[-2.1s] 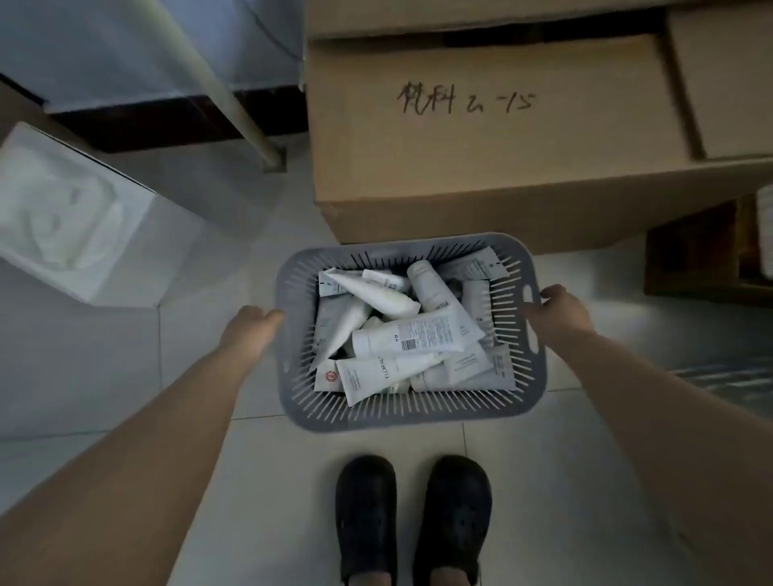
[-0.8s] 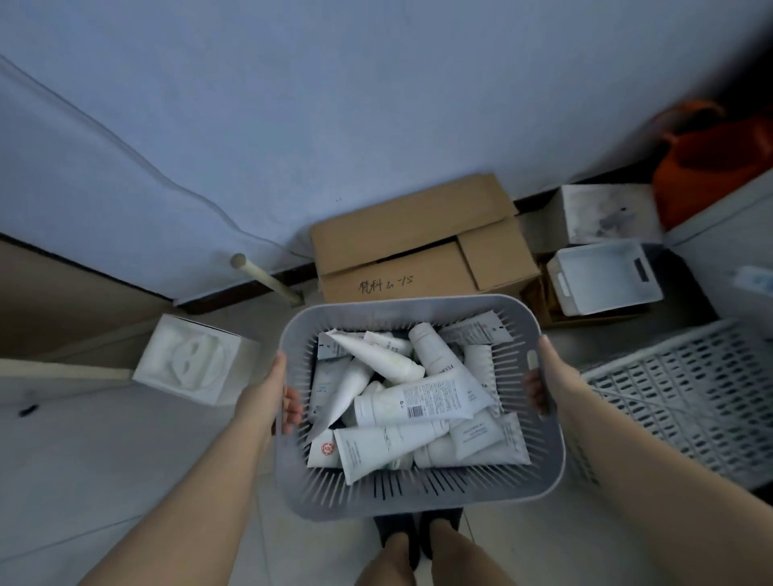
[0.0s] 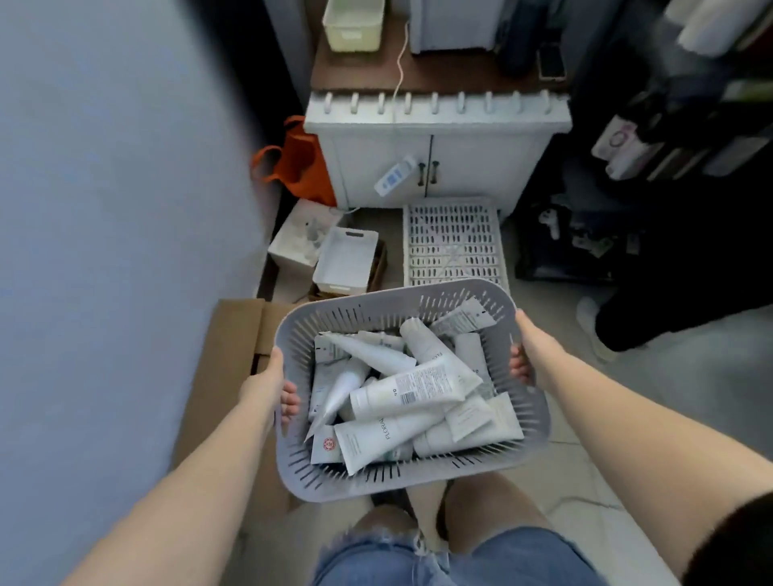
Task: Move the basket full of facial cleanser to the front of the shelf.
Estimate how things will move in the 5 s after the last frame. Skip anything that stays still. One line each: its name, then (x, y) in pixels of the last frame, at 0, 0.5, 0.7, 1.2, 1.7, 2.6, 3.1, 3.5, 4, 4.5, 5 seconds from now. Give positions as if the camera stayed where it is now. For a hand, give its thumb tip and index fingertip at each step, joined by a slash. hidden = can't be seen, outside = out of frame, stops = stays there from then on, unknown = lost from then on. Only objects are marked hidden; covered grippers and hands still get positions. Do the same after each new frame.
gray slotted plastic basket: (411, 389) (629, 437) (741, 470) outside outside outside outside outside outside outside outside
left hand: (276, 342)/(294, 390) (489, 308)/(481, 353) (580, 314)/(568, 358) outside outside outside outside outside outside outside outside
right hand: (513, 309)/(514, 352) (756, 431)/(735, 473) outside outside outside outside outside outside outside outside outside

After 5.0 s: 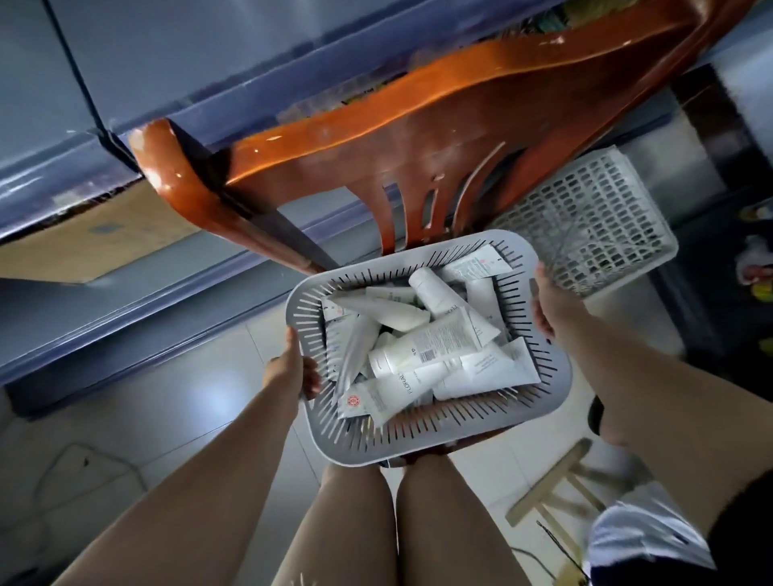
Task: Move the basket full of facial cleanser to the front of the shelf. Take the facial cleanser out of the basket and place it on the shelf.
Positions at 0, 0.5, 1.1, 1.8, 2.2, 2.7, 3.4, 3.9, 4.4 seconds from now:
white FLORAL cleanser tube: (424, 347) (424, 347) (440, 337) (402, 342) (373, 321) hidden hidden hidden hidden
white FLORAL cleanser tube: (442, 298) (442, 298) (434, 290) (458, 292) (450, 275) (312, 128) hidden hidden hidden
left hand: (289, 323)/(313, 364) (324, 333)/(315, 317) (419, 354)/(415, 324) (422, 337)/(421, 326) (409, 294)/(408, 302) unknown
right hand: (537, 264)/(534, 303) (519, 312)/(535, 294) (483, 331)/(496, 322) (505, 299)/(504, 305) (524, 267)/(531, 286) unknown

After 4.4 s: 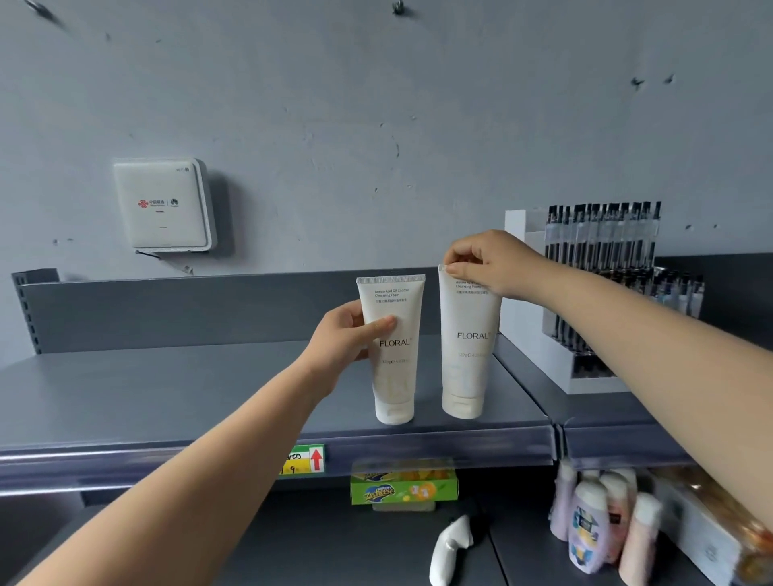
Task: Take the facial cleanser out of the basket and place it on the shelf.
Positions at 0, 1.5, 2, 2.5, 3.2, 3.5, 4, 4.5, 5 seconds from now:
left hand: (396, 316)/(400, 309) (431, 483)/(432, 457) outside outside outside outside outside outside outside
right hand: (445, 268)/(445, 277) (531, 475)/(530, 457) outside outside outside outside outside outside outside

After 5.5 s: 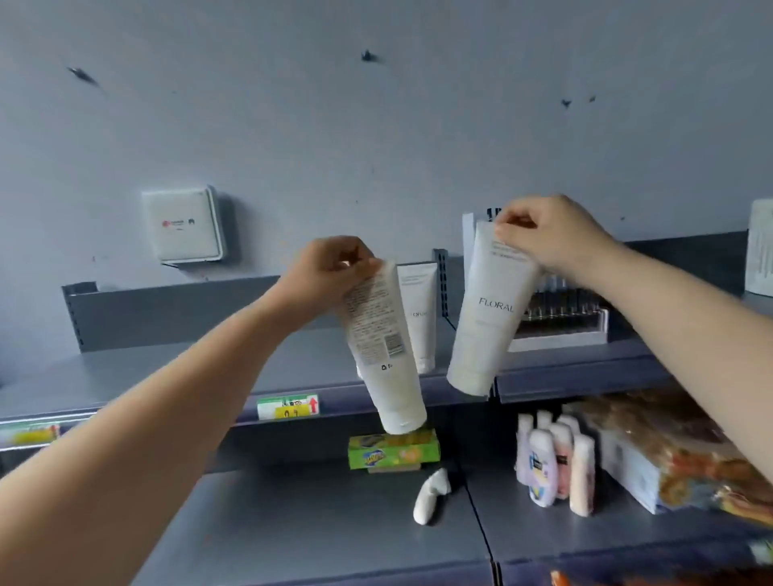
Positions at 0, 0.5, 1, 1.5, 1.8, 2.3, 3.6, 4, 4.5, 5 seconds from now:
white FLORAL cleanser tube: (383, 348) (285, 196) (326, 221) (352, 265) (355, 270) (359, 269) (357, 268) (359, 267) (352, 265) hidden
white FLORAL cleanser tube: (493, 309) (414, 177) (420, 218) (412, 263) (410, 265) (408, 264) (405, 263) (406, 263) (400, 260) hidden
left hand: (376, 262)/(374, 277) (276, 124)/(271, 136) (322, 167)/(322, 171) (357, 248)/(356, 252) (363, 263)/(363, 266) (362, 271)/(370, 268) (361, 271)/(370, 267) (363, 270)/(373, 268) (353, 221)/(360, 219) (497, 351)/(507, 335)
right hand: (494, 228)/(486, 232) (427, 107)/(422, 114) (414, 168)/(411, 172) (403, 252)/(402, 254) (402, 261)/(401, 263) (400, 266)/(399, 267) (406, 266)/(401, 266) (406, 266)/(403, 267) (405, 212)/(403, 215) (533, 351)/(538, 354)

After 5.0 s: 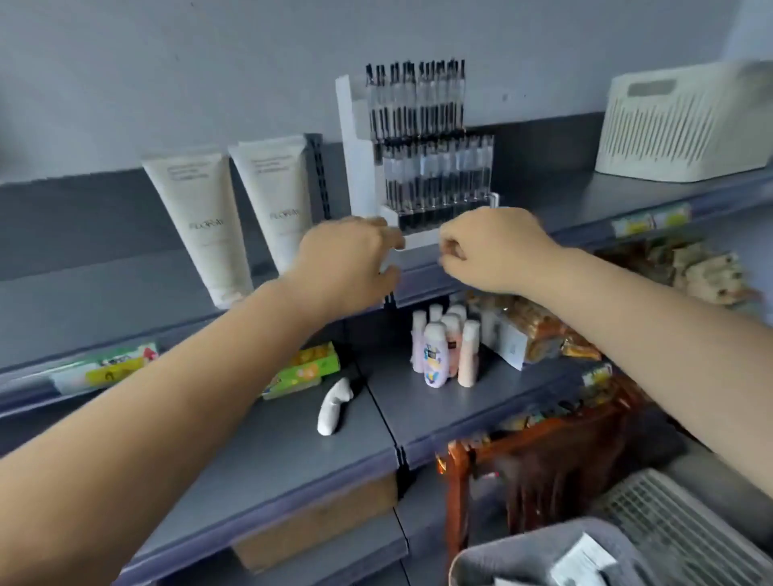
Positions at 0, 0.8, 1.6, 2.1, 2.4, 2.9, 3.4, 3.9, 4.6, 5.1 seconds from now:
white FLORAL cleanser tube: hidden outside outside outside outside (548, 517) (563, 450) (382, 250) outside outside
white FLORAL cleanser tube: hidden outside outside outside outside (601, 553) (624, 436) (457, 221) outside outside
left hand: (398, 255)/(407, 234) outside/(523, 574) outside outside (508, 583)/(510, 580) (552, 522)/(543, 504) (550, 389)/(548, 384) (360, 132)/(361, 135) outside outside
right hand: (437, 249)/(443, 253) outside outside outside outside (604, 520)/(602, 509) (610, 373)/(601, 364) (454, 127)/(455, 117) outside outside

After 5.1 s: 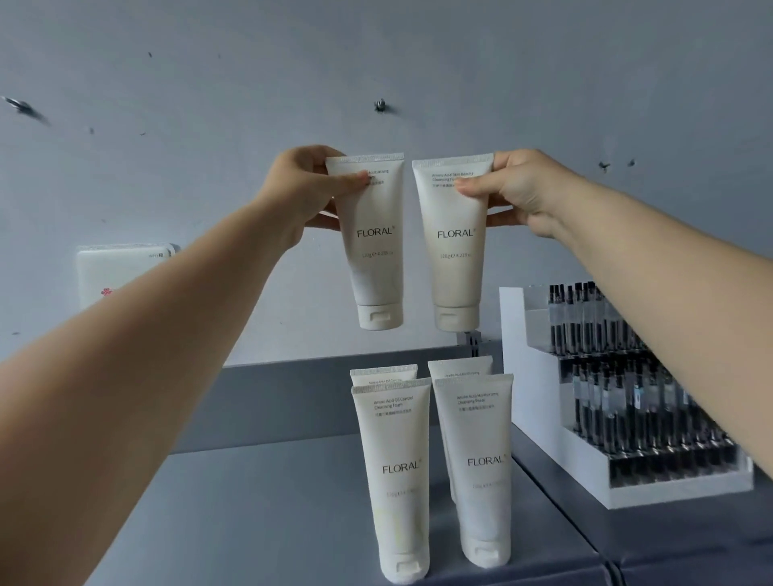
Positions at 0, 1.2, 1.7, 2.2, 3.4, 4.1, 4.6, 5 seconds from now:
white FLORAL cleanser tube: (372, 240) (389, 360) (386, 363) (382, 361) hidden hidden hidden hidden
white FLORAL cleanser tube: (454, 242) (444, 356) (441, 356) (450, 355) hidden hidden hidden hidden
left hand: (371, 177)/(357, 171) (383, 366)/(369, 354) (376, 379)/(390, 374) (377, 357)/(380, 357) outside/(621, 576) outside unknown
right hand: (451, 189)/(458, 179) (456, 357)/(453, 349) (457, 359)/(446, 358) (453, 338)/(448, 339) outside unknown

